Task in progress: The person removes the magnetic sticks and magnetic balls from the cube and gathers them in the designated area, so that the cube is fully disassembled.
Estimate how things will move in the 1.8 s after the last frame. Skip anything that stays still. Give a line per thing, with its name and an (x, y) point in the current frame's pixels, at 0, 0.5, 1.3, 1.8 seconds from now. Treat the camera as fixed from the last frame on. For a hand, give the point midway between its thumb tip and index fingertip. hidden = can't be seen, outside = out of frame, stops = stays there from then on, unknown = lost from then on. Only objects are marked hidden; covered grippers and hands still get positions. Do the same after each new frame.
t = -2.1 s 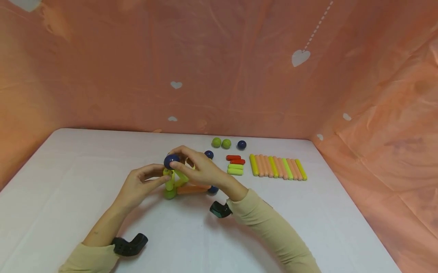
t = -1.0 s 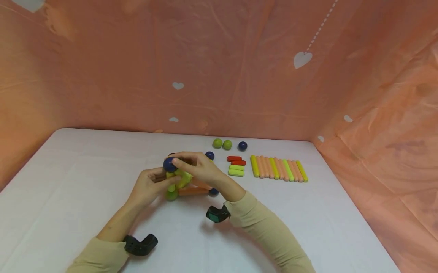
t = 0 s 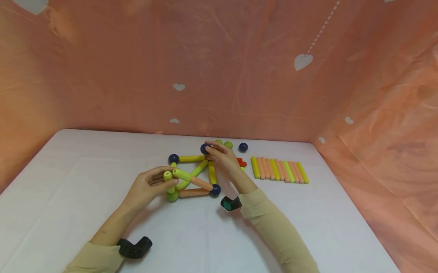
left hand: (175, 176) (169, 181) stops

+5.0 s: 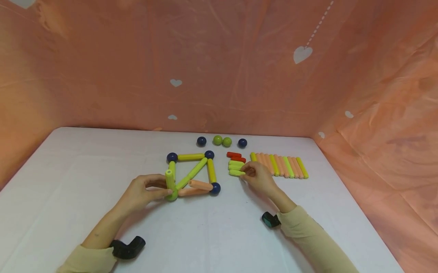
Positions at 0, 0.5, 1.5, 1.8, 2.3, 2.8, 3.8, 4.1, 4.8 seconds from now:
long peach magnetic stick: (201, 185) (201, 185) (219, 167) (238, 166) (258, 181) (261, 192) stops
long lime green magnetic stick: (170, 180) (170, 180) (170, 180) (170, 180) (170, 180) (170, 180) (170, 180) (173, 182) (191, 185)
right hand: (238, 174) (213, 183) (217, 176) (235, 176) (257, 192) (261, 198) (181, 173) (169, 176) (188, 186)

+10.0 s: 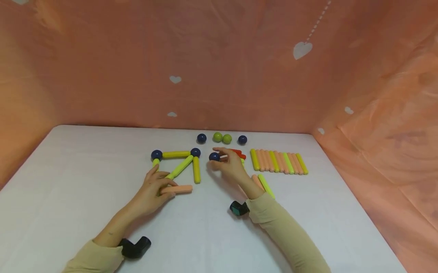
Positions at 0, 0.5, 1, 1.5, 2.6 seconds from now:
dark blue magnetic ball: (215, 157) (210, 144) stops
long yellow magnetic stick: (196, 170) (196, 170) (196, 170) (196, 170) (218, 173)
right hand: (209, 157) (206, 143) (208, 142) (194, 160) (211, 162)

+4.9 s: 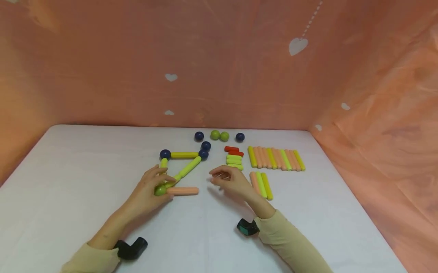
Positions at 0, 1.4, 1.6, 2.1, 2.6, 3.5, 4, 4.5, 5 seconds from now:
long peach magnetic stick: (183, 191) (200, 185) (212, 183) (236, 176) (250, 175) (272, 180) (273, 186) (272, 185) (271, 183)
green magnetic ball: (161, 190) (164, 192) (163, 192) (164, 192) (163, 192) (164, 193) (165, 193) (171, 199) (177, 203)
short lime green magnetic stick: (172, 182) (176, 182) (176, 182) (176, 182) (176, 182) (176, 182) (176, 182) (181, 186) (184, 189)
right hand: (208, 178) (197, 187) (208, 183) (231, 176) (247, 174) (270, 181) (271, 182) (252, 176) (233, 181)

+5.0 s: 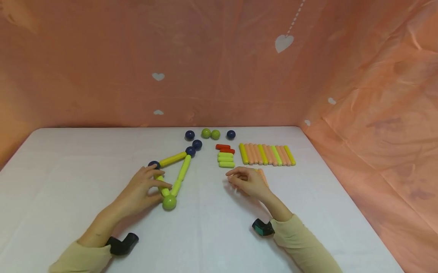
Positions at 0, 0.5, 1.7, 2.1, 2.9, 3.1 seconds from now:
green magnetic ball: (169, 202) (191, 193) (200, 190) (205, 169) (207, 142) (207, 141)
short lime green magnetic stick: (176, 188) (182, 181) (186, 181) stops
magnetic stick and ball frame: (171, 171) (166, 176) (165, 180) stops
left hand: (165, 193) (178, 192) (167, 194) (167, 194) (157, 193) (156, 196)
right hand: (225, 178) (198, 187) (192, 194) (197, 172) (203, 141) (203, 140)

